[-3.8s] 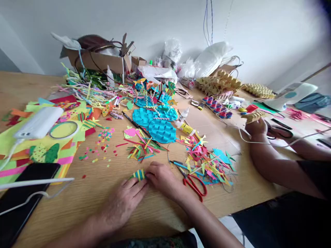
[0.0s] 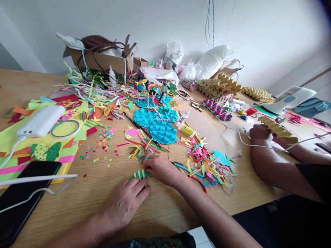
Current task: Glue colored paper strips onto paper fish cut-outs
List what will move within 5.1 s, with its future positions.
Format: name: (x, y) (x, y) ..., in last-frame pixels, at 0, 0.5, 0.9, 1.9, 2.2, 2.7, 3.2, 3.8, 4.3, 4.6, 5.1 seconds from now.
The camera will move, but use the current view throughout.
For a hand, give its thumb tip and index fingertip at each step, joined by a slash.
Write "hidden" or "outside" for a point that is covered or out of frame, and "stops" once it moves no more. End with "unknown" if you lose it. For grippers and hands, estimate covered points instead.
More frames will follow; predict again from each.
left hand: (142, 195)/(150, 187) (143, 194)/(150, 188) (143, 195)/(150, 188) (143, 194)/(150, 188) (137, 193)/(148, 189) (137, 169)/(147, 171) (139, 171)/(148, 171) stops
right hand: (147, 169)/(145, 172) (147, 169)/(146, 170) (148, 169)/(148, 172) (149, 165)/(146, 168) (155, 179)/(152, 181) (150, 180)/(152, 184) (151, 181)/(153, 184) (150, 177)/(151, 182) (150, 180)/(151, 184) (149, 177)/(150, 181) (150, 176)/(148, 179)

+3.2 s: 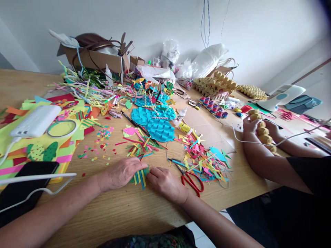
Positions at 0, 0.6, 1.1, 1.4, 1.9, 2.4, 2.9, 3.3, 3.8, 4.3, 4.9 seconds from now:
left hand: (137, 169)/(147, 168) (137, 171)/(148, 169) (137, 170)/(149, 168) (137, 170)/(148, 168) (137, 171)/(148, 168) (139, 172)/(147, 170) (141, 176)/(147, 174) (138, 180)/(148, 177) stops
right hand: (150, 178)/(152, 181) (149, 174)/(150, 179) (149, 177)/(150, 181) (148, 174)/(149, 178) (149, 173)/(147, 176) (147, 176)/(148, 180) (152, 176)/(148, 179) (151, 170)/(146, 173) (149, 168)/(143, 172) stops

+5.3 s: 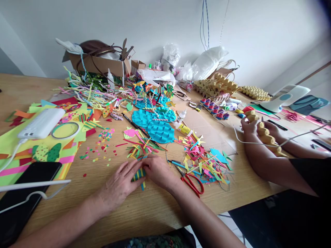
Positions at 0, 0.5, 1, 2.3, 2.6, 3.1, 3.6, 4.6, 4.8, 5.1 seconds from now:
green paper fish with yellow and blue stripes: (139, 175) (140, 177) (137, 177) (137, 177) (137, 177) (137, 177) (136, 178) (137, 161) (137, 163) (138, 166)
left hand: (137, 183)/(147, 176) (138, 183)/(146, 177) (125, 179)/(136, 176) (123, 180)/(130, 169) (124, 174)/(130, 165) (126, 170)/(132, 165) (129, 166)/(136, 164) (135, 159)/(133, 157) (136, 161)/(133, 161) (137, 166)/(136, 165)
right hand: (146, 166)/(141, 169) (148, 164)/(143, 166) (156, 167)/(151, 167) (149, 166)/(146, 168) (148, 167)/(144, 169) (146, 171)/(140, 170) (145, 171)/(138, 171) (150, 152)/(149, 152) (149, 155)/(147, 154) (144, 166)/(145, 164)

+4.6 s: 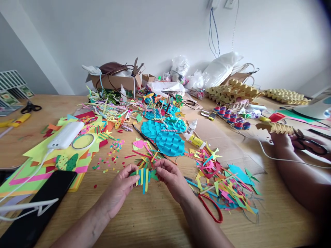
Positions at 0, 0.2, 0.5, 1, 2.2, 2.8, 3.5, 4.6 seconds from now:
green paper fish with yellow and blue stripes: (143, 176) (144, 178) (145, 180) (151, 177) (153, 179) (153, 179) (152, 180) (150, 178)
left hand: (141, 174)/(140, 172) (142, 176)/(140, 176) (143, 182)/(143, 180) (147, 174)/(151, 170) (147, 175)/(147, 180) (148, 177)/(147, 181) (149, 179)/(147, 182) (149, 178)/(152, 178)
right hand: (157, 167)/(156, 166) (156, 171)/(154, 169) (151, 182)/(152, 180) (153, 175)/(156, 177) (154, 175)/(157, 176) (155, 175)/(158, 175) (153, 176)/(156, 177) (151, 178)/(154, 179)

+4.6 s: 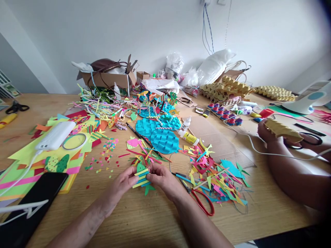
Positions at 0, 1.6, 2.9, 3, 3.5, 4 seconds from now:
green paper fish with yellow and blue stripes: (143, 176) (107, 138) (94, 116) stops
left hand: (142, 176)/(146, 176) (112, 140)/(109, 142) (94, 113)/(91, 112) (91, 111)/(88, 109) (130, 113)/(128, 119) (133, 159)/(135, 164)
right hand: (145, 176)/(148, 176) (145, 174)/(146, 173) (141, 183)/(143, 180) (142, 183)/(143, 180) (138, 207)/(135, 203) (138, 206)/(133, 202)

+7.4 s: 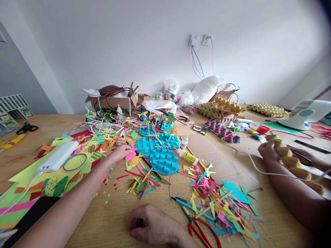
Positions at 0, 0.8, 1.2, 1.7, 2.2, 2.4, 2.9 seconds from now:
pink paper fish: (131, 154) (134, 169) (136, 208) (135, 225) (139, 223) (138, 223) (136, 224)
left hand: (135, 151)/(135, 150) (135, 169)/(137, 161) (136, 201)/(144, 190) (122, 223)/(132, 221) (127, 235)/(139, 238) (127, 232)/(136, 235) (123, 230)/(134, 231)
right hand: (134, 236)/(127, 235) (139, 208)/(139, 207) (144, 197)/(144, 197) (147, 216)/(145, 214) (192, 162)/(192, 155) (187, 161)/(188, 155) (190, 158)/(191, 152)

